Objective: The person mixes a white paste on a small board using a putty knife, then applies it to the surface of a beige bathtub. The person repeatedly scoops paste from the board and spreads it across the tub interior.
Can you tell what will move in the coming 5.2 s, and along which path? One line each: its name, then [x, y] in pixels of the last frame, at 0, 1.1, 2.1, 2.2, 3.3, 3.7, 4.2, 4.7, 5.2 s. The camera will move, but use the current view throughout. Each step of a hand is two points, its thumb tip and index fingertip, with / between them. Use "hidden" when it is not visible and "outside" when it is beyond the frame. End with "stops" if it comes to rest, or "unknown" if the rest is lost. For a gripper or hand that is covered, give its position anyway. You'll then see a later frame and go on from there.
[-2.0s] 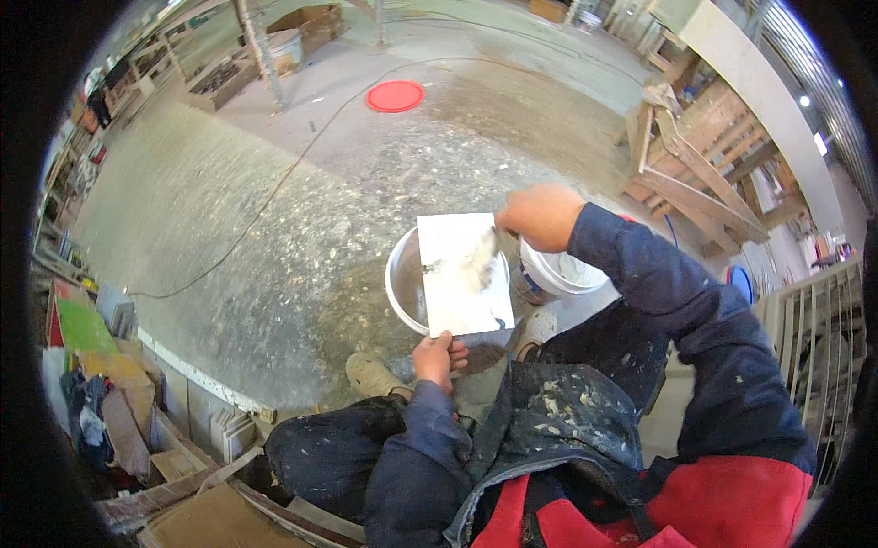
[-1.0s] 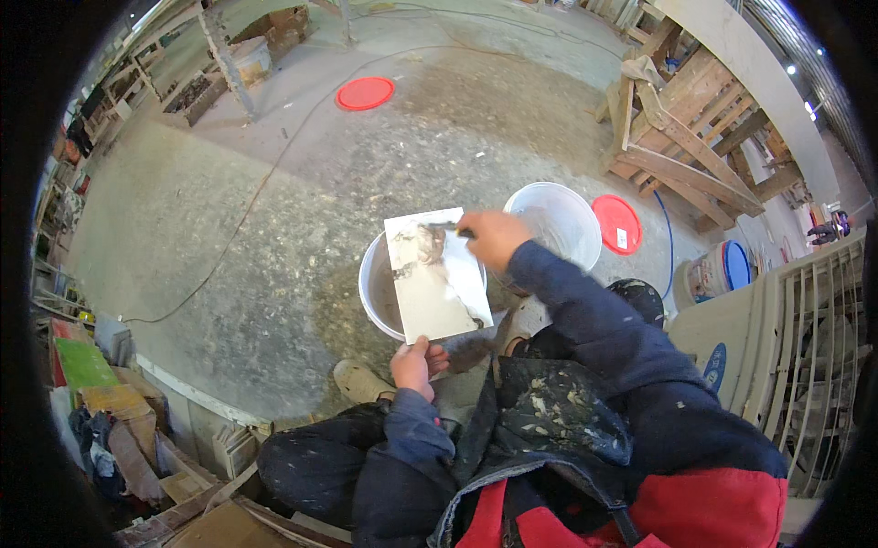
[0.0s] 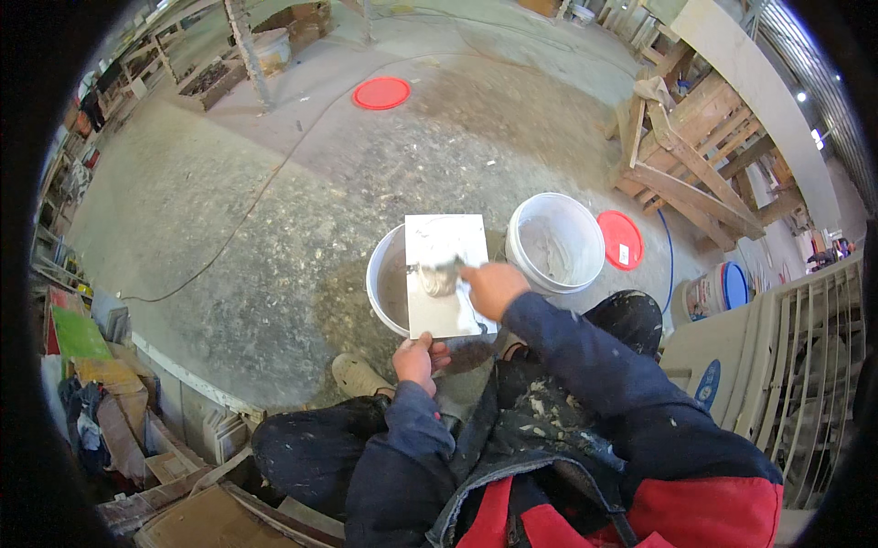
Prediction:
white marble-pattern tile board: [449, 277] [443, 258] [395, 236] [384, 228] outside hidden hidden outside outside
putty knife with black and yellow handle: [457, 267] [496, 239] [445, 226] [431, 240] outside outside outside outside outside
left hand: [425, 333]/[432, 334] [391, 277]/[407, 264] [319, 281]/[335, 246] [315, 276]/[331, 242] unknown
right hand: [480, 285]/[471, 278] [499, 253]/[502, 250] [460, 251]/[462, 240] [459, 257]/[461, 245] outside unknown

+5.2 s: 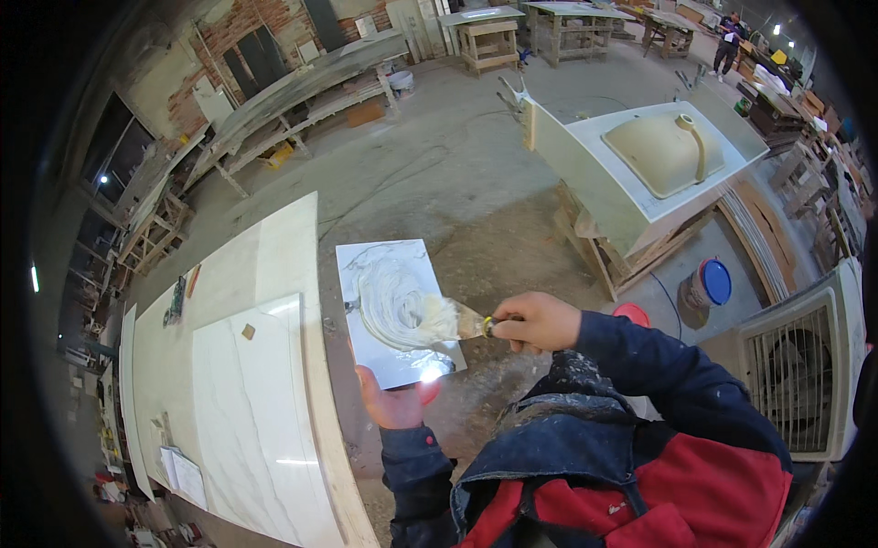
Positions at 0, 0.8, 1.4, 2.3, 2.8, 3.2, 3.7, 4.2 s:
white marble-pattern tile board: [398, 314] [403, 195] [371, 154] [339, 120] [326, 123] [333, 107] [346, 61] [397, 45]
putty knife with black and yellow handle: [483, 326] [401, 153] [366, 104] [354, 93] [359, 116] [373, 105] [382, 66] [414, 28]
left hand: [356, 371]/[358, 334] [353, 220]/[368, 211] [335, 180]/[350, 169] [302, 146]/[319, 138] [290, 145]/[305, 137] [301, 124]/[313, 119] [328, 71]/[329, 75] [365, 47]/[379, 47]
right hand: [495, 334]/[496, 333] [410, 144]/[401, 153] [379, 102]/[374, 102] [364, 94]/[357, 88] [369, 120]/[363, 114] [383, 109]/[377, 105] [390, 67]/[387, 66] [420, 31]/[417, 30]

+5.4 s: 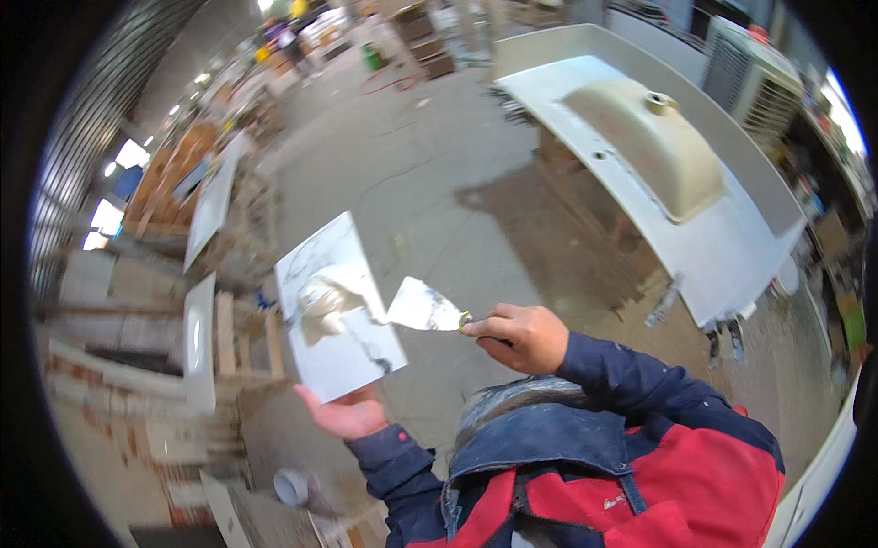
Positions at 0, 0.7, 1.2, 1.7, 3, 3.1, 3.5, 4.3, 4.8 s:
white marble-pattern tile board: [339, 307] [405, 146] [449, 147] [477, 123] [443, 133] [448, 131] [448, 132] [445, 131] [434, 114]
putty knife with black and yellow handle: [458, 321] [480, 186] [492, 115] [420, 104] [473, 93] [459, 115] [454, 130] [455, 134] [485, 129]
left hand: [292, 390]/[307, 351] [343, 173]/[372, 161] [373, 144]/[412, 142] [408, 146]/[432, 148] [399, 150]/[418, 146] [402, 148]/[422, 145] [403, 145]/[425, 141] [399, 142]/[420, 138] [379, 142]/[404, 133]
right hand: [485, 342]/[470, 331] [495, 199]/[493, 187] [507, 122]/[496, 110] [434, 138]/[438, 134] [485, 114]/[479, 105] [475, 126]/[471, 117] [470, 139]/[465, 131] [468, 143]/[461, 136] [499, 130]/[492, 134]

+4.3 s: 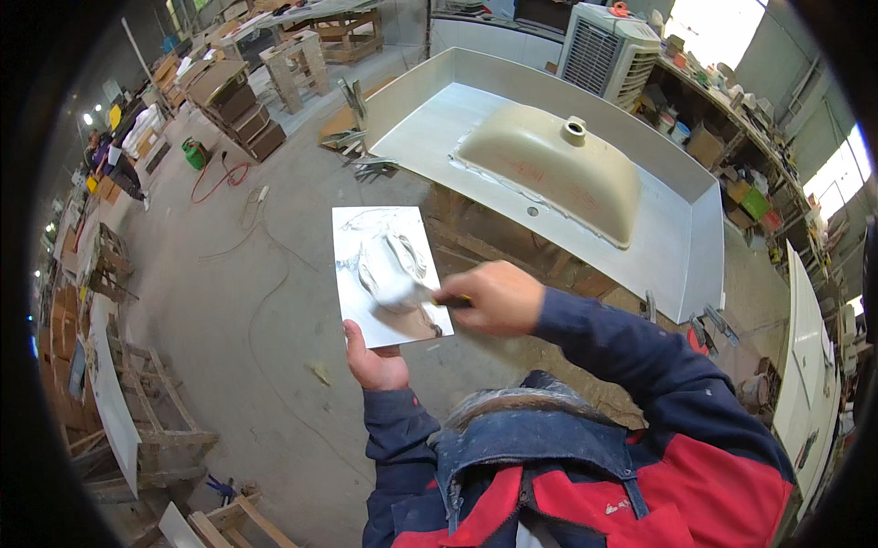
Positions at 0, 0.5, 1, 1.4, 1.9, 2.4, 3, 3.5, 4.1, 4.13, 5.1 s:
white marble-pattern tile board: [390, 277] [380, 269] [404, 309] [377, 306] [339, 269] [374, 284] [344, 282] [319, 267] [319, 294] [316, 294] [387, 315]
putty knife with black and yellow handle: [432, 296] [467, 273] [417, 268] [408, 298] [444, 325] [418, 242] [450, 306] [493, 315] [476, 341] [471, 339] [385, 244]
left hand: [343, 321]/[355, 295] [334, 349]/[344, 308] [346, 352]/[363, 328] [332, 350]/[347, 327] [325, 336]/[333, 301] [318, 357]/[339, 320] [290, 359]/[308, 321] [277, 361]/[293, 315] [301, 387]/[300, 340] [304, 389]/[301, 341] [325, 382]/[346, 346]
right hand: [461, 305]/[440, 293] [493, 274]/[474, 274] [438, 259]/[422, 258] [434, 285]/[431, 283] [466, 318]/[453, 323] [449, 256]/[428, 235] [480, 331]/[462, 308] [519, 338]/[505, 312] [509, 344]/[490, 330] [503, 345]/[485, 332] [408, 233]/[382, 229]

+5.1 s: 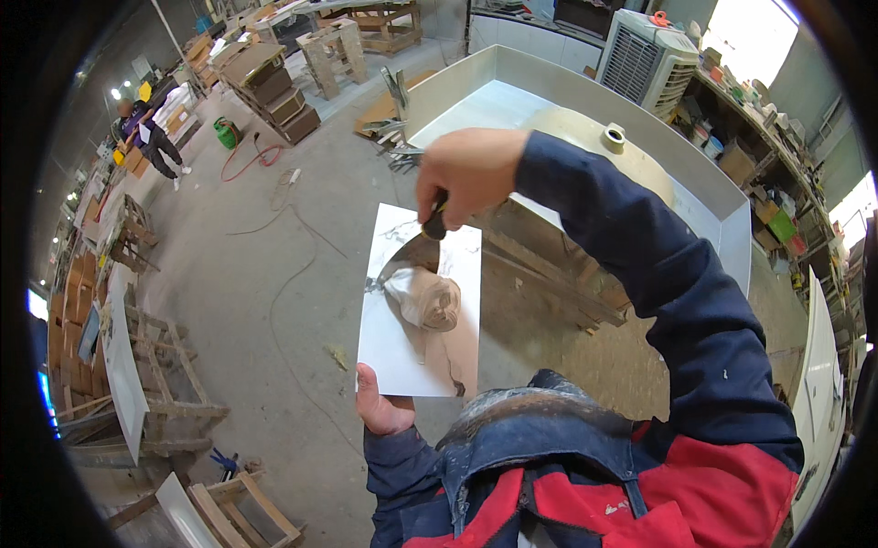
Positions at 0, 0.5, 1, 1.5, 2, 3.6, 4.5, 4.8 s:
white marble-pattern tile board: [423, 304] [412, 282] [350, 267] [385, 280] [365, 269] [387, 283] [411, 307] [400, 305]
putty knife with black and yellow handle: [431, 233] [451, 250] [472, 267] [432, 228] [466, 303] [477, 268] [436, 277] [441, 286]
left hand: [353, 367]/[377, 332] [374, 345]/[387, 322] [316, 333]/[328, 296] [323, 357]/[345, 314] [302, 349]/[326, 307] [330, 357]/[349, 317] [351, 350]/[369, 326] [342, 346]/[361, 319]
right hand: [455, 224]/[428, 218] [410, 367]/[403, 356] [493, 276]/[491, 264] [458, 230]/[453, 228] [492, 329]/[481, 306] [495, 282]/[492, 274] [460, 297]/[464, 286] [462, 307]/[467, 295]

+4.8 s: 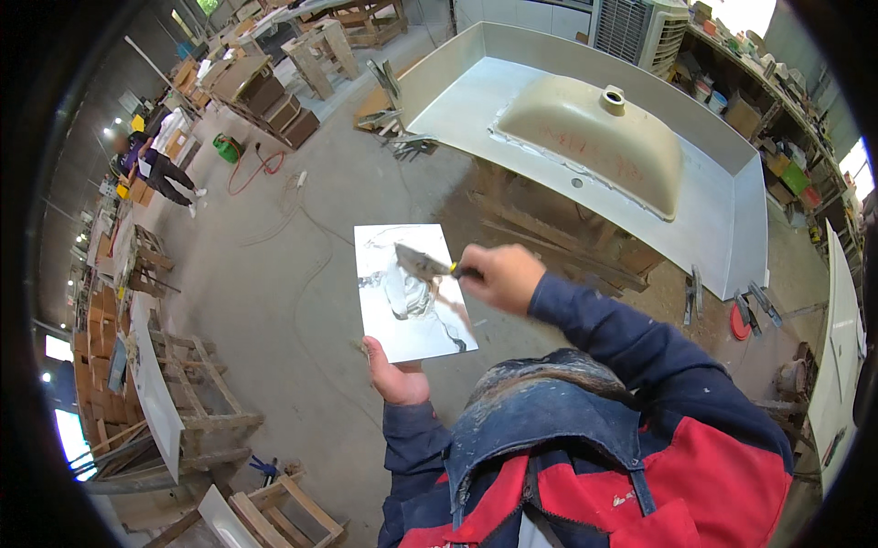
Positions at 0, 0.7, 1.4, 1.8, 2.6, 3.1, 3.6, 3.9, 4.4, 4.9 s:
white marble-pattern tile board: [412, 293] [392, 298] [386, 305] [409, 289] [422, 261] [442, 250] [428, 256] [426, 255] [449, 243] [415, 235]
putty knife with black and yellow handle: [449, 270] [443, 310] [465, 278] [469, 237] [469, 279] [491, 210] [503, 258] [497, 268] [490, 216] [518, 271]
left hand: [358, 341]/[375, 312] [364, 347]/[376, 327] [364, 361]/[376, 333] [367, 347]/[376, 313] [374, 314]/[387, 282] [378, 303]/[393, 270] [374, 307]/[390, 273] [375, 309]/[389, 275] [389, 300]/[405, 268] [366, 298]/[380, 263]
right hand: [472, 288]/[475, 276] [473, 306]/[474, 294] [483, 282]/[482, 270] [486, 257]/[487, 248] [497, 269]/[497, 259] [510, 237]/[513, 228] [527, 262]/[527, 251] [517, 267]/[518, 255] [513, 239]/[516, 230] [533, 276]/[529, 279]

